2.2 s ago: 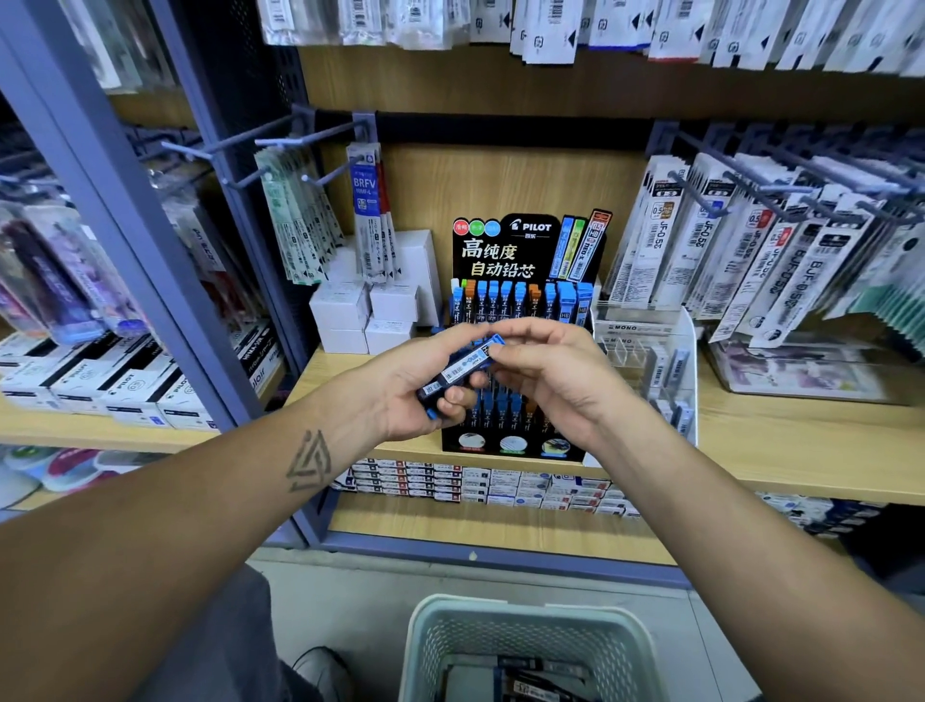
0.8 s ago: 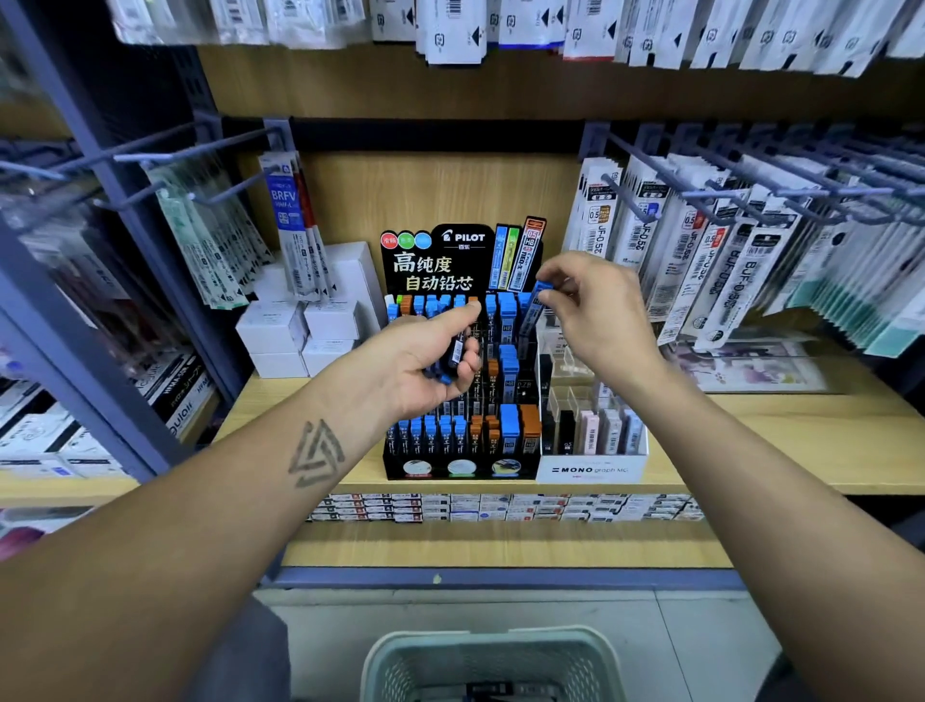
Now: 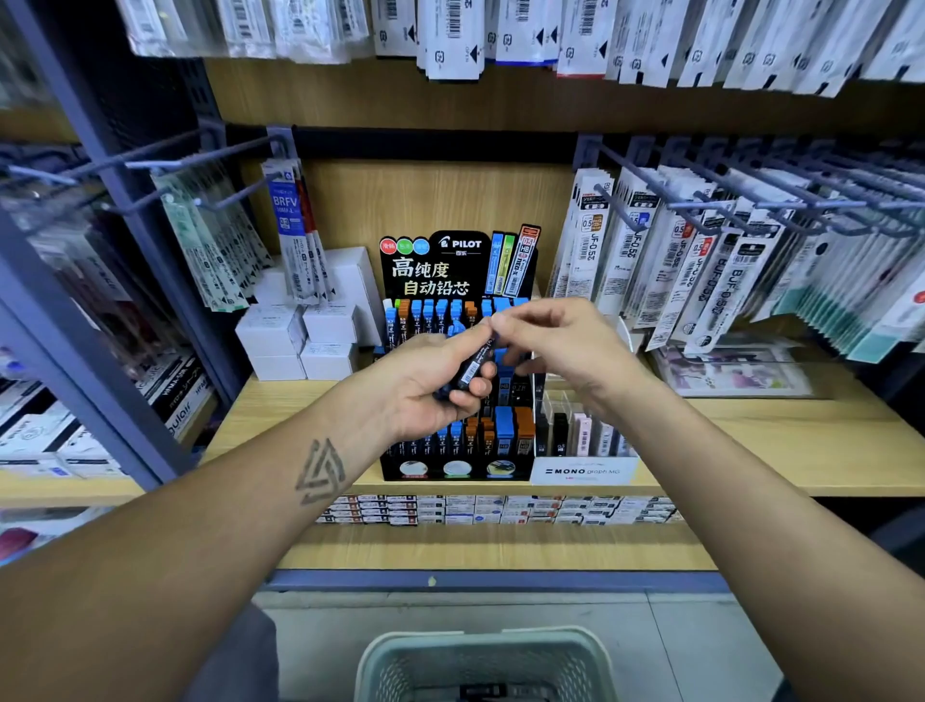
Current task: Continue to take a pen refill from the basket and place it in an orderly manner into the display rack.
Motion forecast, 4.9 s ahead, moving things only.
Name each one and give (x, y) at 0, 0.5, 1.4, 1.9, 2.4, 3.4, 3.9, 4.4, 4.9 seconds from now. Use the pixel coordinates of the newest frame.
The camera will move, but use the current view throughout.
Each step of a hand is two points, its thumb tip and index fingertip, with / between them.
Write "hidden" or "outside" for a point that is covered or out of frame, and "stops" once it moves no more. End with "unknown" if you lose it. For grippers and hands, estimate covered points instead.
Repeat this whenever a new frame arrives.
bunch of blue and black lead cases: (452, 382) (453, 371) (346, 376) (346, 380) (351, 382) (476, 344) (484, 350) (486, 355) (479, 354)
slim blue-capped lead case: (474, 363) (495, 354) (399, 419) hidden hidden hidden hidden hidden hidden
black lead case: hidden hidden hidden hidden (395, 380) (563, 344) (567, 368) (560, 377) (546, 378)
left hand: (499, 326)/(500, 353) (487, 337)/(498, 357) (374, 340)/(387, 365) (378, 365)/(385, 376) (389, 377)/(402, 385) (505, 328)/(509, 348) (508, 333)/(514, 349) (512, 341)/(515, 358) (504, 339)/(508, 357)
right hand: (499, 324)/(492, 322) (521, 329)/(520, 316) (394, 403)/(393, 394) (388, 427)/(390, 426) (415, 370)/(411, 346) (561, 348)/(553, 310) (570, 361)/(571, 343) (562, 363)/(557, 355) (554, 361)/(548, 353)

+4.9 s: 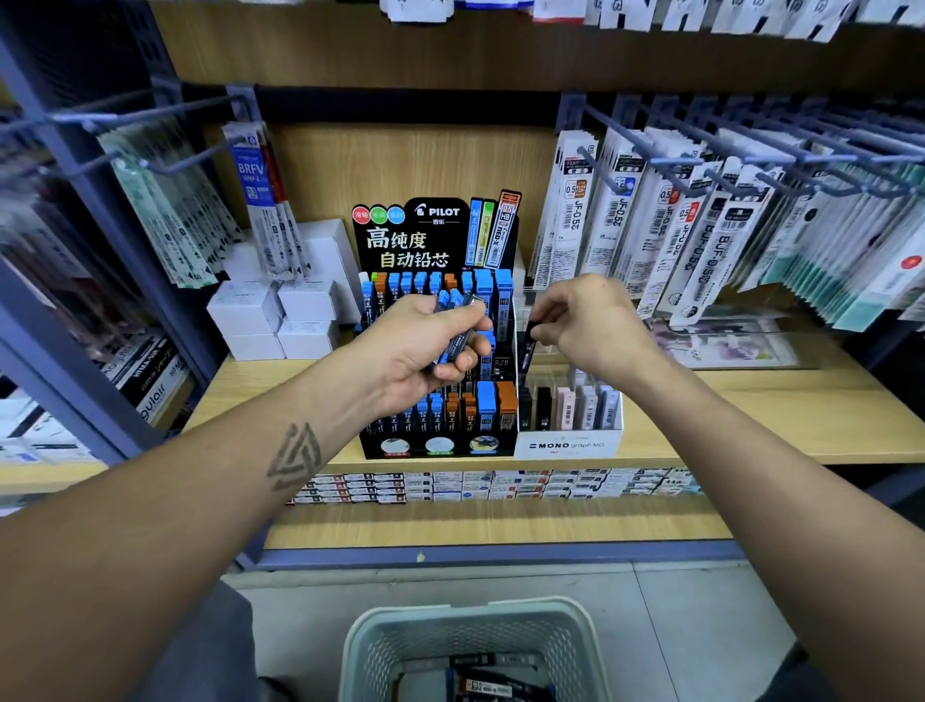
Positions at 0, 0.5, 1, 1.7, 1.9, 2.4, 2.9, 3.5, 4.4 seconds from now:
bunch of blue and black lead cases: (457, 327) (457, 329) (464, 352) (464, 321) (471, 327) (458, 331) (455, 332) (465, 357) (427, 334)
black lead case: hidden hidden (485, 357) (520, 324) (533, 325) (548, 351) (539, 363) (537, 358) hidden
left hand: (482, 310)/(487, 330) (483, 313)/(488, 332) (499, 343)/(510, 364) (498, 348)/(494, 336) (502, 346)/(501, 350) (485, 339)/(494, 356) (483, 338)/(492, 354) (495, 361)/(511, 366) (456, 346)/(459, 353)
right hand: (535, 334)/(529, 326) (535, 358)/(524, 350) (505, 329)/(499, 312) (539, 317)/(531, 293) (548, 300)/(553, 289) (544, 326)/(544, 323) (548, 337)/(537, 334) (510, 312)/(505, 302) (501, 341)/(496, 327)

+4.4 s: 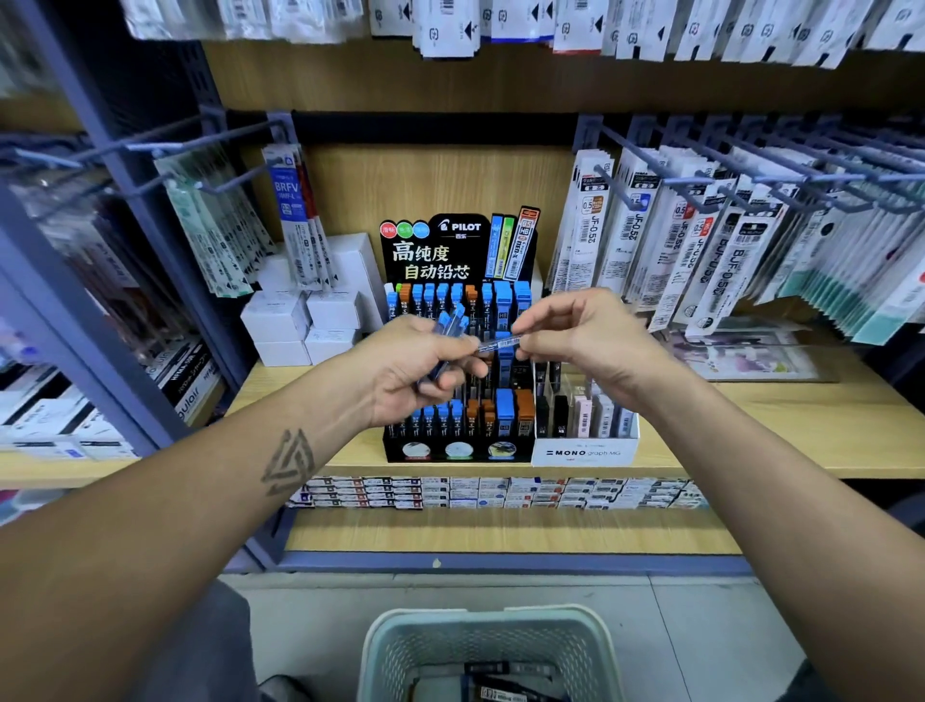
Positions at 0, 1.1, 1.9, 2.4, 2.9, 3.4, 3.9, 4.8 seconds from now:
bunch of blue and black lead cases: (447, 342) (397, 348) (356, 349) (324, 385) (357, 377) (353, 321) (389, 333) hidden
slim blue-capped lead case: (499, 346) (435, 347) (394, 398) hidden hidden hidden hidden hidden
slim blue-capped lead case: hidden hidden hidden hidden (383, 382) (452, 323) (452, 364) hidden
left hand: (475, 354)/(476, 360) (420, 369)/(415, 368) (365, 384)/(360, 371) (347, 383)/(361, 384) (386, 368)/(402, 376) (367, 321)/(374, 322) (395, 329)/(401, 335) (416, 360)/(423, 368)
right hand: (517, 349)/(512, 336) (452, 331)/(445, 319) (404, 368)/(403, 358) (380, 408)/(382, 410) (403, 353)/(408, 338) (473, 300)/(475, 291) (450, 333)/(450, 332) (440, 331)/(439, 320)

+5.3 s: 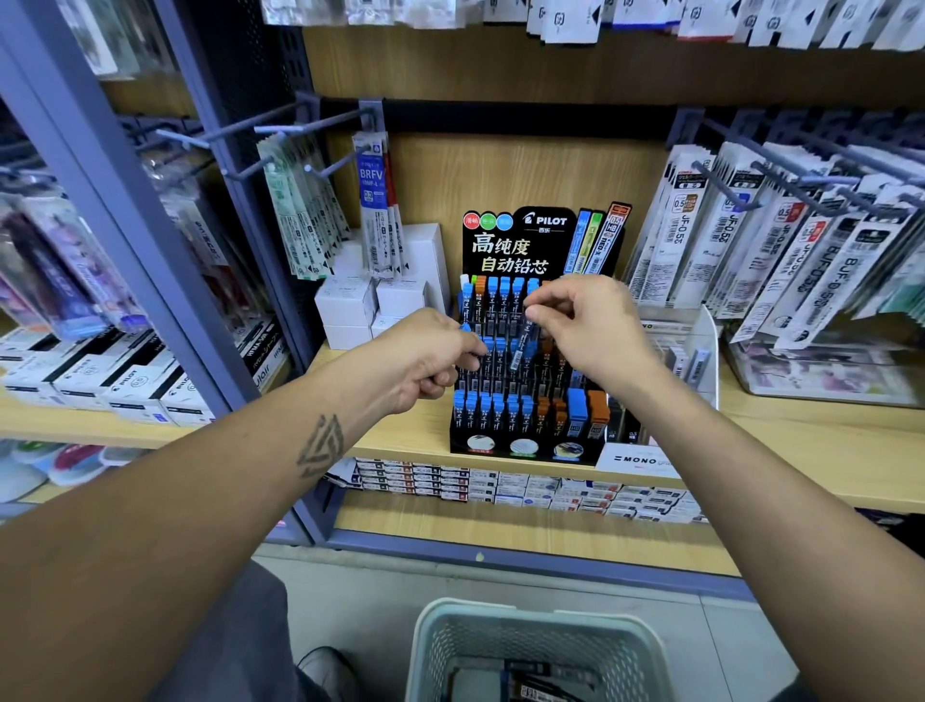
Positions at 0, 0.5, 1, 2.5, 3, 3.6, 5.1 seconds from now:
slim blue-capped lead case: (459, 359) (450, 359) (479, 355) (488, 340) hidden hidden hidden
left hand: (473, 349)/(475, 351) (465, 351)/(465, 343) (482, 360)/(500, 364) (444, 340)/(485, 336) (442, 349)/(488, 329) (441, 335)/(484, 322) outside/(510, 677)
right hand: (530, 305)/(525, 304) (518, 322)/(513, 318) (518, 323)/(501, 312) (502, 317)/(494, 316) (509, 317)/(502, 315) (521, 308)/(515, 308) outside/(564, 678)

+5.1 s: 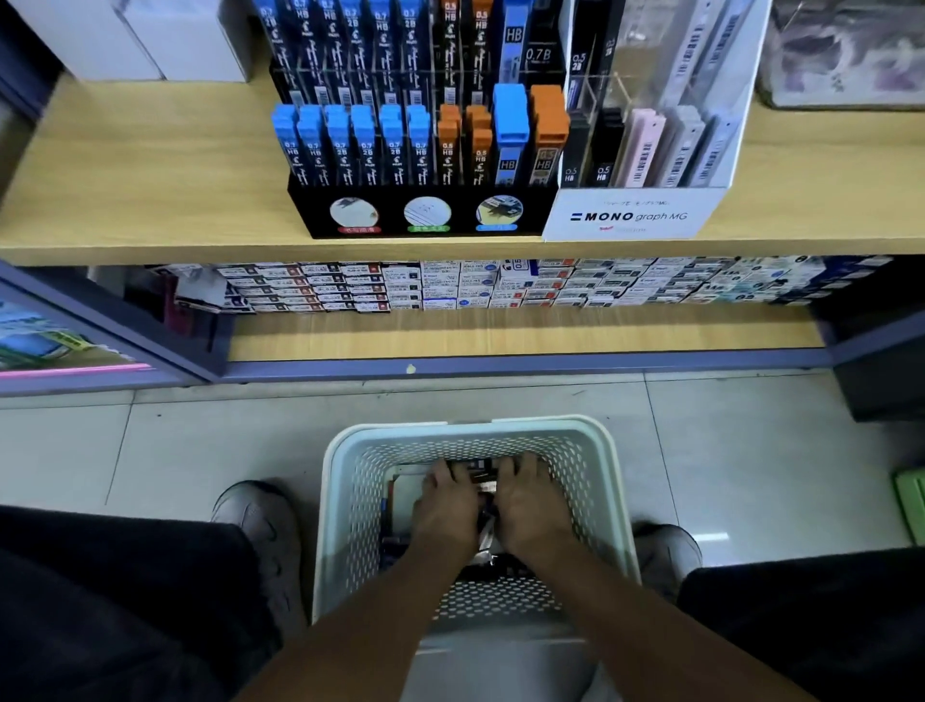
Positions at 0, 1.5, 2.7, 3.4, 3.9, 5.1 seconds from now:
bunch of pastel lead cases: hidden hidden (440, 488) (425, 473) (472, 471) outside
left hand: (473, 513)/(453, 472) (466, 484)/(469, 488) (455, 470)/(457, 475) (461, 482)/(463, 480) (507, 491)/(502, 485) outside
right hand: (503, 510)/(507, 465) (476, 489)/(468, 462) (479, 485)/(478, 486) (470, 536)/(461, 525) (518, 548)/(490, 532) outside

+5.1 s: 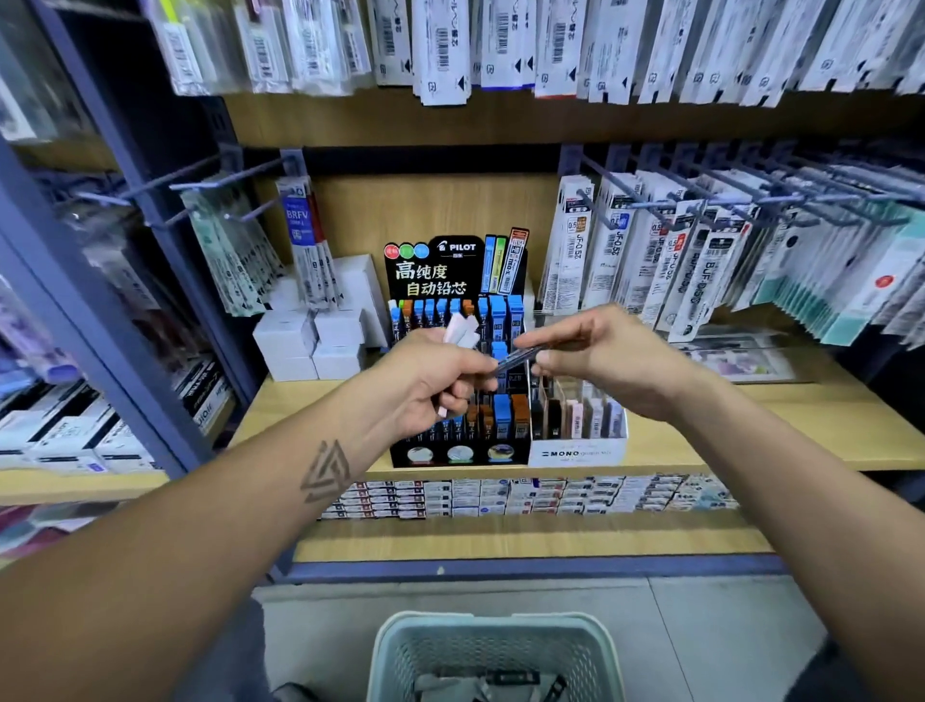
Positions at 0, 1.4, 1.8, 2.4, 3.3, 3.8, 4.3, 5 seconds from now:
bunch of pastel lead cases: (460, 339) (460, 320) (472, 337) (456, 328) (469, 325) (505, 324) (526, 331) (529, 325)
pale grey lead case: hidden hidden (488, 340) (504, 330) (519, 337) (550, 339) (610, 366) (610, 344)
left hand: (488, 368)/(474, 355) (495, 334)/(474, 337) (509, 361)/(496, 358) (491, 337)/(490, 348) (499, 344)/(497, 348) (535, 347)/(532, 349) (558, 352)/(553, 355) (561, 347)/(554, 349)
right hand: (543, 364)/(522, 345) (518, 347)/(513, 344) (510, 326)/(500, 319) (528, 330)/(526, 320) (536, 338)/(530, 324) (566, 340)/(560, 322) (636, 350)/(635, 339) (617, 335)/(614, 326)

